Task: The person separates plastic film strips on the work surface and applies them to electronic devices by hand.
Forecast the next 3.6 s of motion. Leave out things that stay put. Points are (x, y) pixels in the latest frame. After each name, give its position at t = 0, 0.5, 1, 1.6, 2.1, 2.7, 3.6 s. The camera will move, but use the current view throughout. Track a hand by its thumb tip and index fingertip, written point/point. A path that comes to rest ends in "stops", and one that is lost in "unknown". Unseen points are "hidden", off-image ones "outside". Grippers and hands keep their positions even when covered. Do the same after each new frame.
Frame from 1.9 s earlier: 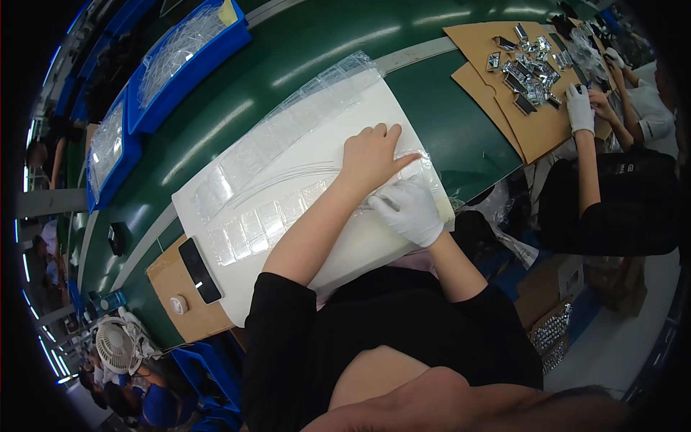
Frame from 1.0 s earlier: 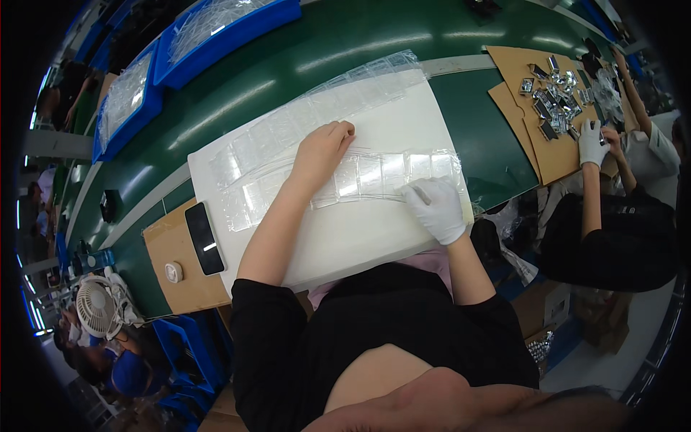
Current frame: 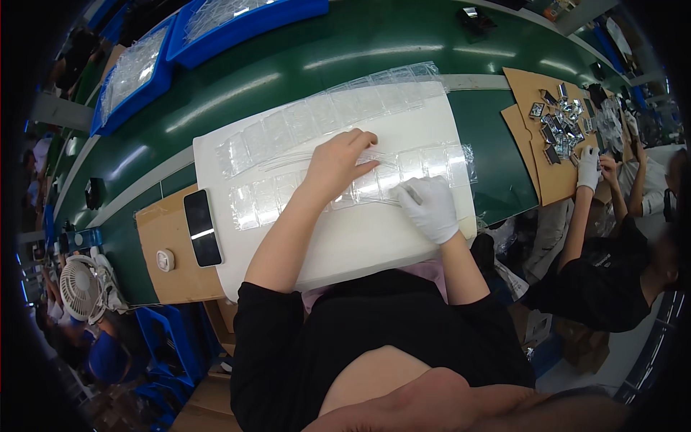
bunch of thin clear film offcuts: (367, 202) (366, 201) (367, 201) (370, 200) (368, 201) (352, 204) (352, 204)
left hand: (370, 153)/(368, 141) (372, 156)/(376, 146) (369, 154)/(374, 145) (382, 150)/(382, 138) (372, 152)/(366, 138) (353, 150)/(346, 139) (337, 233)/(335, 202)
right hand: (399, 191)/(404, 197) (401, 191)/(405, 197) (400, 191)/(406, 198) (401, 191)/(405, 197) (400, 191)/(405, 197) (397, 182)/(397, 180) (340, 164)/(329, 154)

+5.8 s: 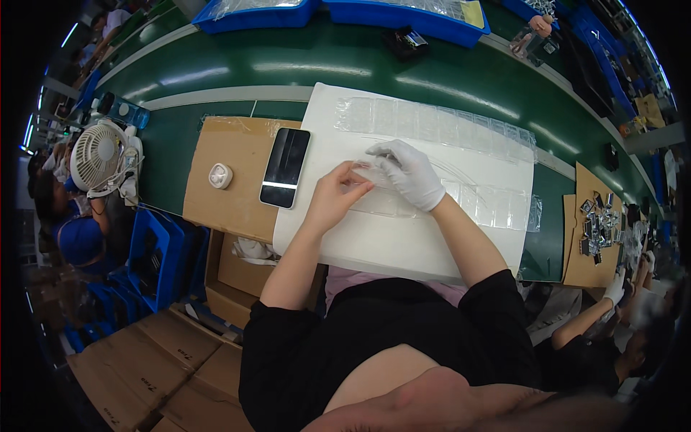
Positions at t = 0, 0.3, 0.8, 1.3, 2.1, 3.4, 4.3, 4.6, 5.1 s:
clear segmented plastic film strip: (432, 202) (442, 202) (438, 202) (443, 206) (441, 199) (434, 215) (441, 210) stops
black plastic device housing: (406, 44) (406, 44) (374, 46) (364, 92) stops
left hand: (370, 190)/(366, 170) (370, 179)/(369, 160) (367, 62)/(369, 45) (379, 148)/(375, 129) (379, 162)/(373, 161) (359, 220)/(359, 216) (426, 232)/(431, 223) (430, 226)/(435, 216) (428, 221)/(434, 207)
right hand: (383, 162)/(375, 152) (393, 163)/(387, 156) (440, 191)/(440, 175) (527, 221)/(526, 204) (507, 198)/(507, 196) (500, 241)/(510, 244) (446, 234)/(445, 224) (447, 232)/(446, 220) (470, 257)/(474, 247)

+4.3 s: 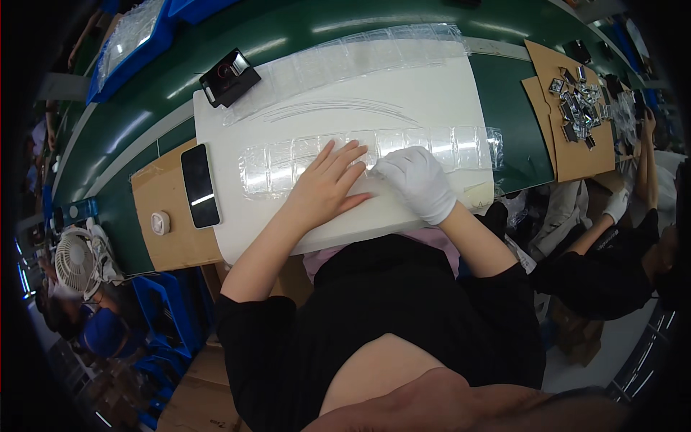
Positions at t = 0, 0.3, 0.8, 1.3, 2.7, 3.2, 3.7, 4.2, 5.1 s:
clear segmented plastic film strip: (369, 153) (372, 157) (364, 155) (360, 158) (371, 158) (364, 162) (357, 165) (353, 171) (370, 178)
left hand: (362, 183)/(362, 172) (364, 175)/(365, 162) (357, 172)/(357, 154) (400, 173)/(409, 160) (423, 168)/(423, 162) (419, 175)/(428, 162) (411, 170)/(408, 164) (442, 151)/(430, 147) (408, 107)/(407, 115)
right hand: (387, 176)/(380, 166) (387, 173)/(381, 161) (424, 192)/(423, 180) (409, 207)/(407, 190) (415, 204)/(413, 179) (451, 183)/(454, 170) (455, 173)/(456, 164) (468, 152)/(471, 134) (477, 160)/(472, 157)

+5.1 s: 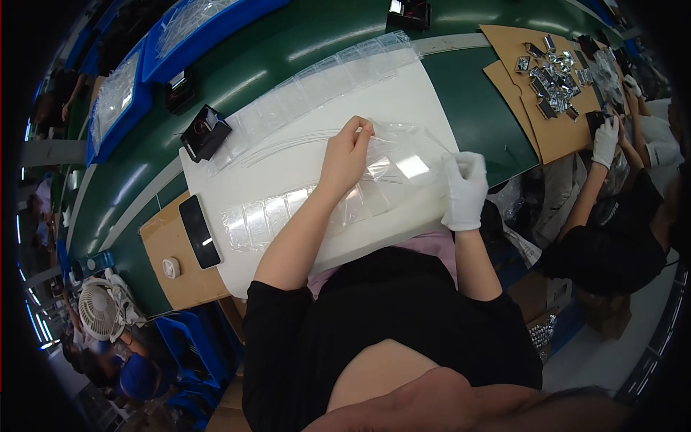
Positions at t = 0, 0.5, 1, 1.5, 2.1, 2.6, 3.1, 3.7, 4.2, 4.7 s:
clear segmented plastic film strip: (345, 203) (349, 202) (350, 200) (333, 199) (332, 204) (332, 204) (332, 204) (354, 192) (353, 194) (347, 198)
black plastic device housing: (180, 93) (180, 93) (180, 93) (180, 93) (151, 128) (258, 198) (332, 46) (304, 22) stops
left hand: (367, 128)/(369, 135) (374, 130)/(373, 128) (368, 130)/(369, 122) (359, 105)/(360, 96) (144, 134)/(147, 130) (265, 106)/(285, 126) (343, 49)/(335, 45) (387, 135)/(377, 136) (384, 134)/(376, 136) (384, 130)/(374, 133)
right hand: (447, 163)/(443, 161) (431, 153)/(429, 136) (433, 147)/(429, 136) (442, 194)/(439, 186) (410, 155)/(409, 144) (329, 166)/(327, 158) (422, 135)/(421, 127) (419, 159)/(419, 148) (412, 143)/(417, 135) (412, 148)/(411, 138)

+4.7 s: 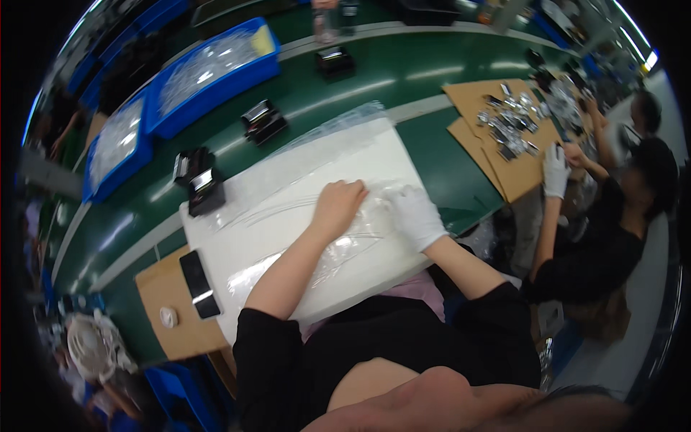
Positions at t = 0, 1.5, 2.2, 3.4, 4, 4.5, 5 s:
clear segmented plastic film strip: (337, 253) (317, 261) (317, 261) (332, 254) (332, 251) (322, 256) (322, 256)
black plastic device housing: (192, 165) (211, 174) (305, 206) (235, 137) stops
black plastic device housing: (335, 62) (335, 62) (335, 62) (335, 62) (335, 62) (194, 133) (196, 146)
left hand: (366, 191)/(357, 194) (189, 181)/(202, 168) (273, 180)/(306, 182) (351, 209)/(345, 210) (358, 213)/(348, 205) (222, 139)/(210, 129) (190, 148)/(182, 139)
right hand: (391, 205)/(389, 197) (368, 188)/(368, 180) (335, 207)/(332, 206) (382, 219)/(385, 211) (473, 182)/(467, 188) (386, 209)/(386, 200) (376, 203)/(373, 192)

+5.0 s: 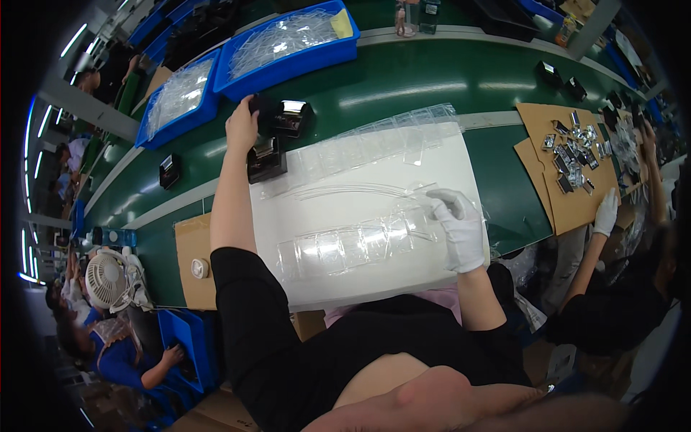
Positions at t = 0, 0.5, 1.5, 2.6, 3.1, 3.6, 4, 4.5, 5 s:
black plastic device housing: (293, 118) (293, 118) (293, 118) (329, 221) (359, 207) (361, 214) (368, 148) (307, 107) (307, 107)
black plastic device housing: (265, 111) (339, 204) (243, 130) stops
left hand: (258, 112)/(251, 102) (311, 148)/(346, 160) (292, 113)/(285, 96) (337, 156)/(345, 187) (366, 145)/(366, 176) (379, 151)/(377, 182) (362, 109)/(363, 128) (406, 222)/(393, 212) (395, 204)/(389, 202)
right hand: (433, 205)/(433, 193) (388, 178)/(388, 172) (418, 152)/(424, 149) (358, 213)/(353, 205) (382, 207)/(379, 198) (388, 210)/(387, 206) (407, 190)/(406, 180) (423, 227)/(429, 216) (425, 224)/(428, 218)

